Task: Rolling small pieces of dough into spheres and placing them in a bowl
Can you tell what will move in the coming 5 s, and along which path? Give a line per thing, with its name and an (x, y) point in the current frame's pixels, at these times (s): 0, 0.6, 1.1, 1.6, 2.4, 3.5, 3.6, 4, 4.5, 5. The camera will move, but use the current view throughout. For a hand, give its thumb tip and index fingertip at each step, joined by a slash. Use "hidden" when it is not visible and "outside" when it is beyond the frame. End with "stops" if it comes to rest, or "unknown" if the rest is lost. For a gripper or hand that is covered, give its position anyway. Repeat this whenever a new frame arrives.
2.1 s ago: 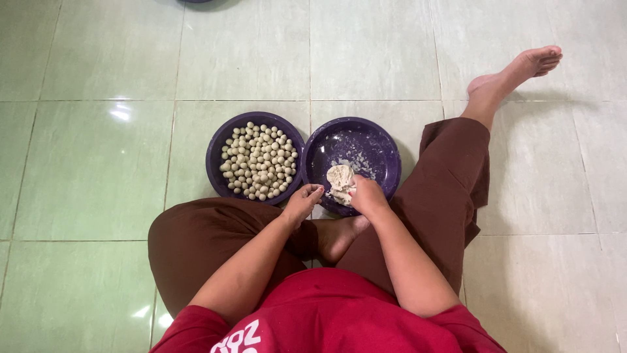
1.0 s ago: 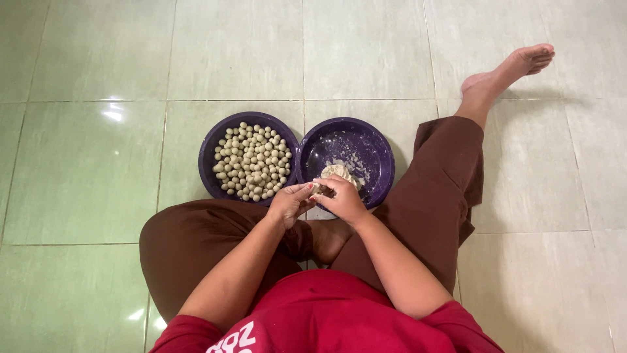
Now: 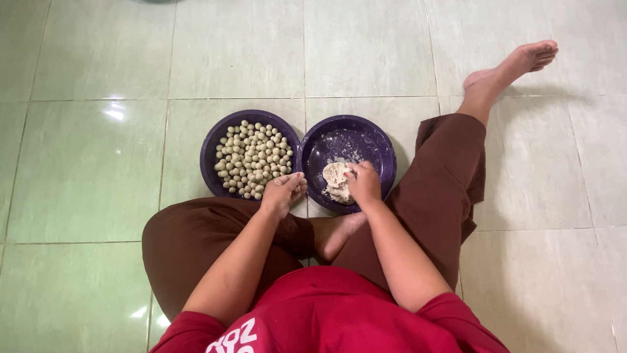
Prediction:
small piece of dough: (310, 180) (303, 174) (317, 186) (302, 199) hidden hidden hidden hidden hidden hidden
left hand: (301, 174)/(302, 175) (305, 174)/(306, 174) (319, 184)/(317, 186) (288, 166)/(314, 167) (301, 185)/(314, 174) (300, 182)/(314, 168) (299, 180)/(314, 166) (299, 177)/(311, 164) (297, 179)/(308, 164) (300, 183)/(308, 166)
right hand: (348, 176)/(348, 167) (339, 191)/(338, 174) (316, 194)/(315, 181) (304, 201)/(302, 199) (326, 196)/(311, 160) (342, 184)/(324, 155) (338, 193)/(314, 154) (333, 195)/(312, 164) (334, 201)/(317, 171) (344, 188)/(322, 160)

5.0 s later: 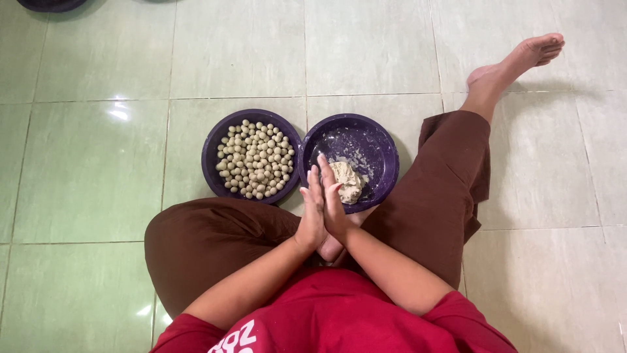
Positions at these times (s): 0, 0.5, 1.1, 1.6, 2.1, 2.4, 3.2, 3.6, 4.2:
left hand: (298, 182)/(308, 165) (296, 179)/(303, 162) (296, 180)/(302, 163) (300, 180)/(316, 171) (274, 162)/(291, 163) (271, 163)/(271, 158) (305, 171)/(310, 168) stops
right hand: (343, 187)/(321, 159) (336, 194)/(316, 161) (342, 189)/(322, 161) (320, 209)/(300, 173) (338, 174)/(339, 162) (340, 191)/(338, 179) (356, 176)/(356, 171) (350, 182)/(352, 177) (350, 174)/(352, 169)

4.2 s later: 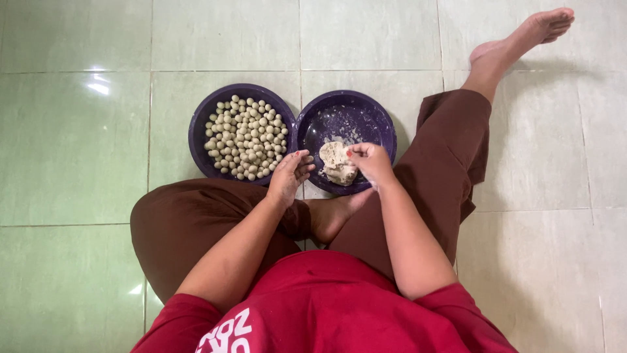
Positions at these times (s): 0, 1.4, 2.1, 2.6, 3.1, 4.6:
left hand: (300, 153)/(307, 151) (287, 151)/(319, 151) (289, 160)/(316, 157) (286, 158)/(310, 154) (281, 151)/(302, 147) (291, 151)/(301, 140)
right hand: (347, 156)/(348, 152) (312, 185)/(294, 152) (339, 161)/(318, 136) (328, 176)/(304, 141) (318, 179)/(294, 149) (334, 175)/(308, 144)

